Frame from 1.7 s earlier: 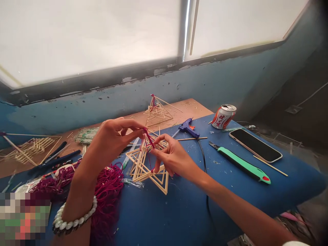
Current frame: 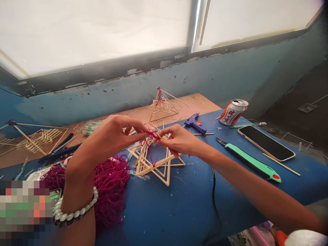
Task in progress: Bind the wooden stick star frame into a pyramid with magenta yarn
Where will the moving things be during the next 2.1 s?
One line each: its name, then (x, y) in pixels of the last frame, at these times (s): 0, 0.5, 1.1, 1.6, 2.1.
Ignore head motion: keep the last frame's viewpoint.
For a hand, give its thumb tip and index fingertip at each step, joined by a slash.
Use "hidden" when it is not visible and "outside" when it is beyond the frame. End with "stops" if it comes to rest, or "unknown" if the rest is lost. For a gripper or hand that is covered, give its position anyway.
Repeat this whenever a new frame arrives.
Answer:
wooden stick star frame: (156, 158) (156, 157) (159, 157) (160, 160) (164, 158)
magenta yarn strand: (154, 135) (153, 135) (158, 132) (156, 115) (160, 113)
left hand: (152, 134)/(150, 137) (151, 138)/(148, 141) (157, 138)/(155, 123) (162, 139)/(161, 131) (166, 138)/(162, 133)
right hand: (154, 141)/(154, 145) (158, 139)/(161, 140) (156, 120)/(166, 128) (151, 89)/(155, 103) (160, 81)/(165, 93)

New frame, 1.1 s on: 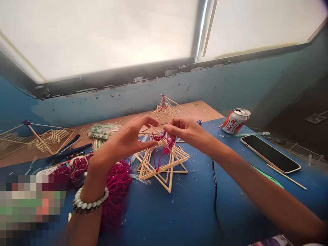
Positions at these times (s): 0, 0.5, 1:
magenta yarn strand: (162, 137) (161, 122) (165, 120)
left hand: (161, 143)/(160, 129) (166, 144)/(165, 137) (169, 144)/(166, 139)
right hand: (161, 127)/(170, 134) (159, 100)/(162, 111) (166, 92)/(171, 103)

